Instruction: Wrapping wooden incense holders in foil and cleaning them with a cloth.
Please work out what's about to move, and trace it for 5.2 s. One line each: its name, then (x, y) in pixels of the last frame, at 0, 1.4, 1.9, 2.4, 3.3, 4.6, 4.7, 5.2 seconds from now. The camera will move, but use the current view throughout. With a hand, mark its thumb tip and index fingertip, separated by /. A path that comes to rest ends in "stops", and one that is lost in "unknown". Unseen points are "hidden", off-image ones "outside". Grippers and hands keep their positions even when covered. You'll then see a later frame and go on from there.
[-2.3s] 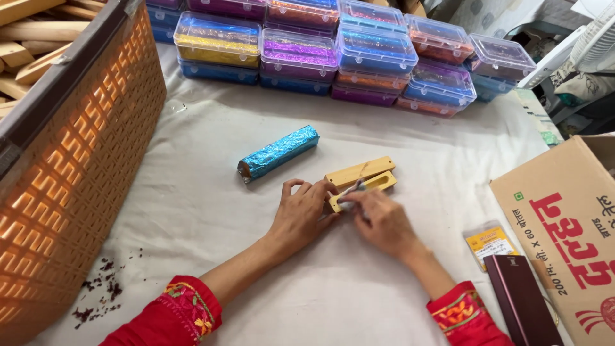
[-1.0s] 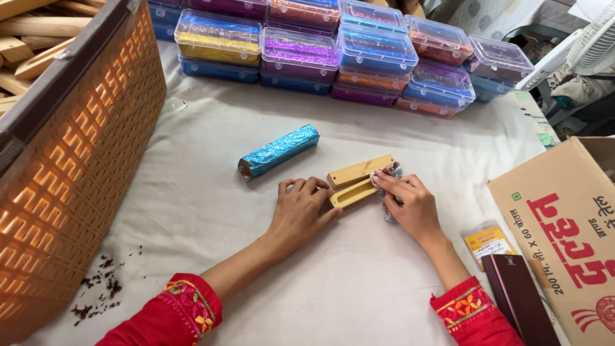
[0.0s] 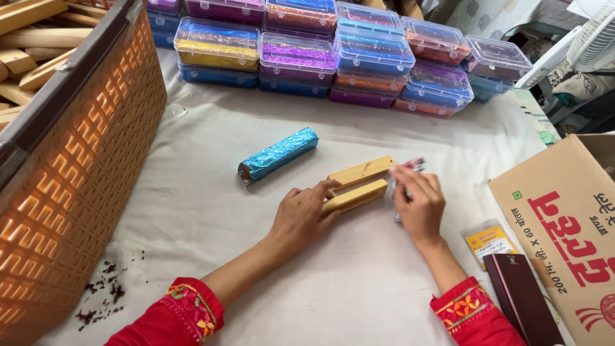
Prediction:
wooden incense holder: (356, 197) (357, 193) (360, 202) (370, 198) (413, 150) (416, 166) stops
wooden incense holder: (360, 172) (360, 172) (360, 172) (360, 172) (360, 172) (364, 189) (364, 191) (358, 194)
floral cloth: (406, 179) (373, 180) (373, 183) (356, 188) (424, 177) (358, 193) (338, 214) (372, 176)
left hand: (337, 213)/(334, 186) (320, 201)/(331, 185) (342, 221)/(346, 208) (341, 224)/(333, 205) (341, 214)/(340, 174) (346, 228)/(336, 186) (344, 227)/(335, 183) (348, 230)/(336, 183)
right hand: (394, 187)/(387, 175) (367, 203)/(355, 190) (369, 203)/(360, 191) (363, 215)/(351, 196) (404, 176)/(419, 157) (351, 218)/(354, 182) (343, 226)/(339, 198) (355, 210)/(361, 177)

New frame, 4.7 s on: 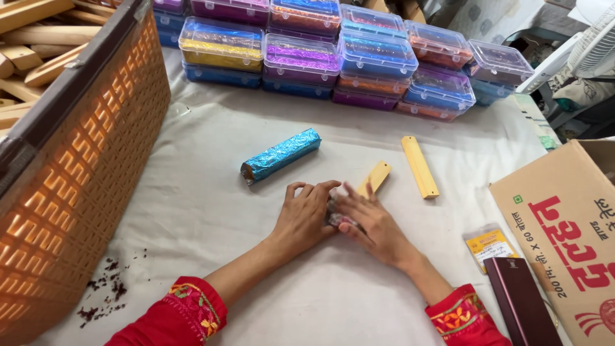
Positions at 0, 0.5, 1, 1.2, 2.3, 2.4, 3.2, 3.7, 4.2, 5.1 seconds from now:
wooden incense holder: (365, 190) (360, 193) (358, 199) (356, 193) (357, 189) (352, 190) (352, 195) (358, 192) (359, 193) (357, 198)
floral cloth: (339, 213) (374, 176) (380, 176) (356, 194) (350, 181) (372, 184) (370, 187) (391, 179) (380, 188) (363, 195)
left hand: (344, 226)/(336, 182) (348, 230)/(337, 182) (350, 232)/(337, 182) (349, 228)/(338, 185) (319, 201)/(327, 189) (323, 202)/(328, 191) (326, 209)/(327, 174) (336, 210)/(331, 189) (334, 212)/(332, 201) (336, 214)/(329, 192)
right hand: (344, 225)/(340, 197) (356, 209)/(362, 177) (361, 201)/(368, 167) (355, 217)/(343, 199) (362, 206)/(349, 183) (378, 197)/(369, 175) (381, 199)/(369, 182) (399, 187)/(388, 169) (388, 194)/(380, 184) (373, 203)/(362, 192)

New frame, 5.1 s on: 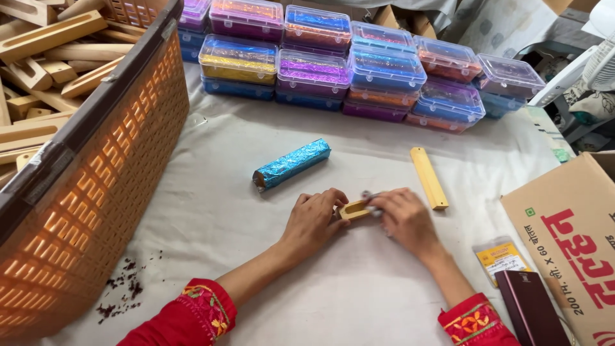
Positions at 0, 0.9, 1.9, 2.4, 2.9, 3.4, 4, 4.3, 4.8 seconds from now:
floral cloth: (375, 205) (373, 195) (350, 200) (373, 192) (357, 205) (402, 193) (401, 193) (357, 198) (374, 194)
left hand: (348, 222)/(341, 201) (350, 223)/(338, 204) (333, 215)/(336, 187) (339, 215)/(339, 187) (349, 220)/(342, 203) (348, 215)/(343, 206) (339, 208)/(343, 201) (346, 225)/(340, 200) (345, 219)/(344, 199)
right hand: (384, 212)/(373, 201) (389, 216)/(373, 204) (367, 222)/(347, 206) (381, 214)/(368, 198) (370, 221)/(362, 208) (408, 200)/(403, 185) (408, 196)/(402, 182) (357, 227)/(351, 199) (373, 217)/(362, 200)

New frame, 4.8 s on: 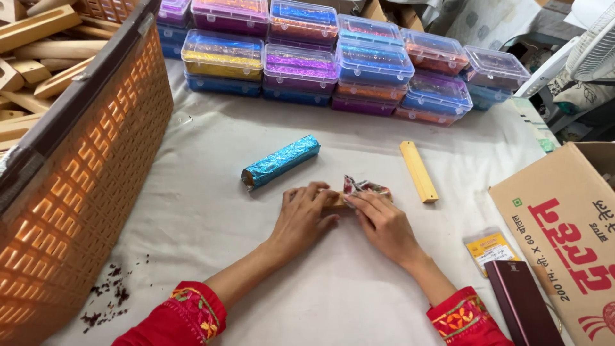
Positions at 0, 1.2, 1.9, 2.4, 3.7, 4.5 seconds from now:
wooden incense holder: (418, 172) (418, 172) (418, 172) (418, 172) (356, 188) (361, 186)
floral cloth: (362, 189) (380, 186) (365, 191) (416, 182) (444, 187) (444, 187)
left hand: (334, 215)/(333, 195) (338, 220)/(331, 200) (337, 218)/(330, 199) (335, 215)/(330, 195) (320, 205)/(323, 180) (320, 200)/(317, 176)
right hand: (362, 213)/(351, 196) (379, 202)/(370, 192) (370, 209)/(357, 199) (423, 184)/(418, 176) (388, 187)/(384, 168) (379, 200)/(381, 170)

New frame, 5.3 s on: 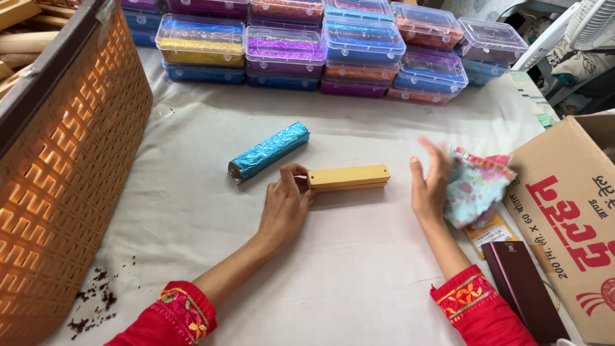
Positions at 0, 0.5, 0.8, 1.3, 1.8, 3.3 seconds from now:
wooden incense holder: (348, 175) (348, 176) (348, 176) (349, 176) (349, 176) (375, 181)
wooden incense holder: (349, 185) (348, 186) (348, 186) (349, 187) (349, 186) (374, 192)
left hand: (311, 191)/(301, 173) (310, 190)/(301, 174) (310, 191)/(301, 174) (307, 192)/(300, 172) (310, 189)/(299, 171) (409, 302)/(427, 301)
right hand: (409, 161)/(419, 142) (387, 183)/(382, 155) (385, 185)/(379, 158) (384, 187)/(378, 159) (383, 187)/(376, 165) (413, 184)/(420, 164)

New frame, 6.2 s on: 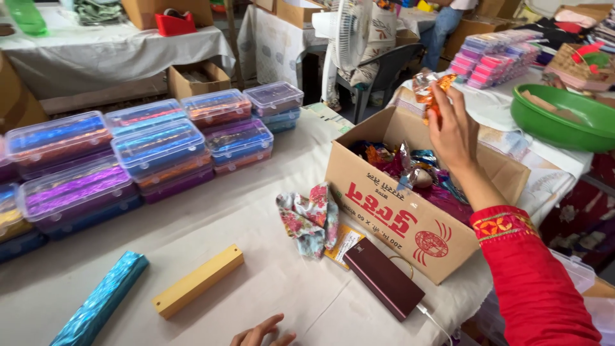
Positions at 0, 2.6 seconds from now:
orange foil piece: (431, 89) (457, 185)
left hand: (284, 342)/(290, 332) (282, 343)/(273, 325)
right hand: (432, 111)/(435, 82) (368, 140)/(361, 131)

